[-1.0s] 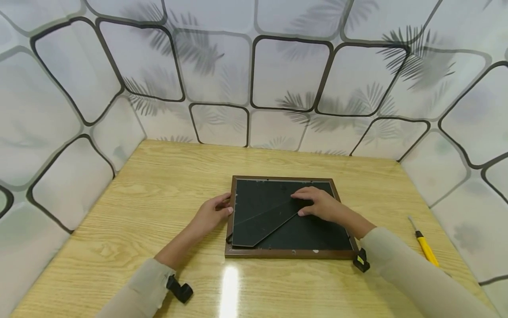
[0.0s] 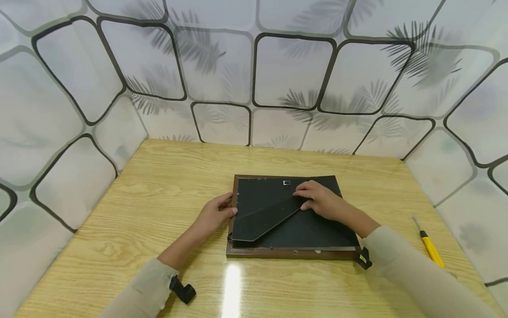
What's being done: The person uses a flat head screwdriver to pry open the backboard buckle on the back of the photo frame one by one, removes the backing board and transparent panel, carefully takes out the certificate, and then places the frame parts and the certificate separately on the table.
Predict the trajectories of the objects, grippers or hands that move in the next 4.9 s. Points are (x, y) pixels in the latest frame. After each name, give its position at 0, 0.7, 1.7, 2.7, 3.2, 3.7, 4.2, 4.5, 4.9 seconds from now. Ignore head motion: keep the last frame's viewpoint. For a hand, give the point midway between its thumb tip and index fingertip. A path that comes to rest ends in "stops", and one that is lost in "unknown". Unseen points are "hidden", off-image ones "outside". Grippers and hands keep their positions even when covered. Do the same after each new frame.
black backing board with stand: (291, 211) (304, 213) (309, 213) (305, 216) (322, 209) (363, 194) (393, 193) (394, 198) (385, 195)
right hand: (296, 202) (309, 203) (359, 207) (353, 212) (373, 211) (412, 216) (432, 223) (431, 226) (411, 225)

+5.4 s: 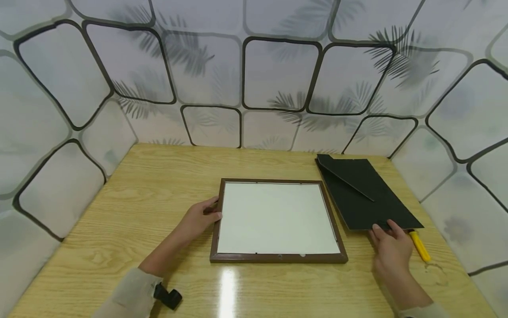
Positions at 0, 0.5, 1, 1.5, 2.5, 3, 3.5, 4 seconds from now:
right hand: (381, 221) (374, 219) (368, 219) (369, 218) (327, 201) (273, 209) (244, 227) (243, 229)

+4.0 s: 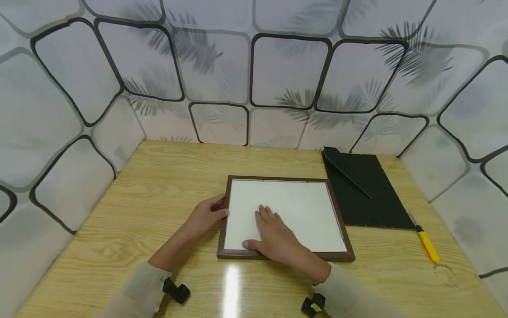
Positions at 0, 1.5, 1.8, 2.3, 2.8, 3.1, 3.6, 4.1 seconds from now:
white paper certificate: (283, 214) (283, 214) (282, 213) (282, 214) (286, 211) (286, 210) (291, 211) (305, 202)
right hand: (250, 226) (252, 220) (240, 231) (237, 231) (248, 211) (259, 205) (293, 197) (322, 197)

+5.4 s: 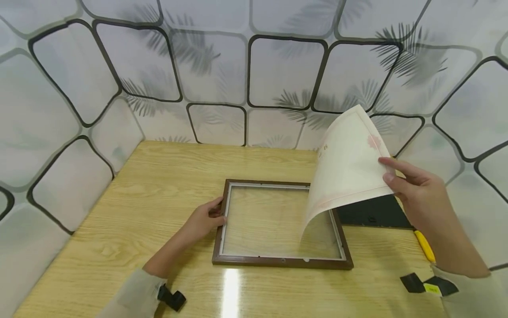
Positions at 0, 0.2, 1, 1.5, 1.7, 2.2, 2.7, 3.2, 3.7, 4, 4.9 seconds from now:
white paper certificate: (348, 165) (341, 154) (287, 162) (277, 166) (273, 167) stops
right hand: (380, 167) (377, 150) (328, 166) (316, 173) (312, 175) (309, 177) (307, 179) (309, 179) (309, 173) (302, 182) (252, 253)

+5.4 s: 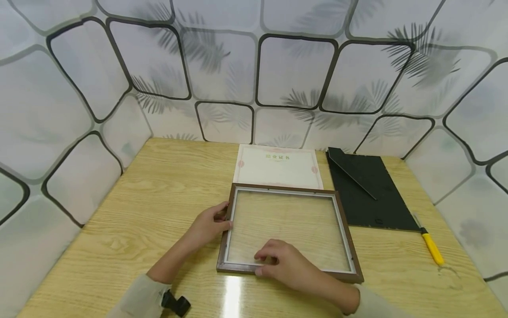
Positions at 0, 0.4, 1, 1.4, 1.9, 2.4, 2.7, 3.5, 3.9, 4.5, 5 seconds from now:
right hand: (254, 267) (254, 272) (255, 270) (254, 269) (259, 254) (261, 243) (257, 243) (230, 248) (227, 249) (227, 249) (234, 242)

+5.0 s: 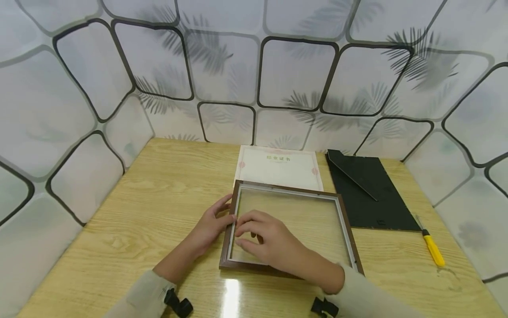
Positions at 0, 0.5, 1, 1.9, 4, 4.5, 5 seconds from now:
transparent panel: (290, 225) (296, 219) (313, 217) (348, 200) hidden hidden hidden
right hand: (236, 241) (250, 231) (292, 207) (357, 194) unknown

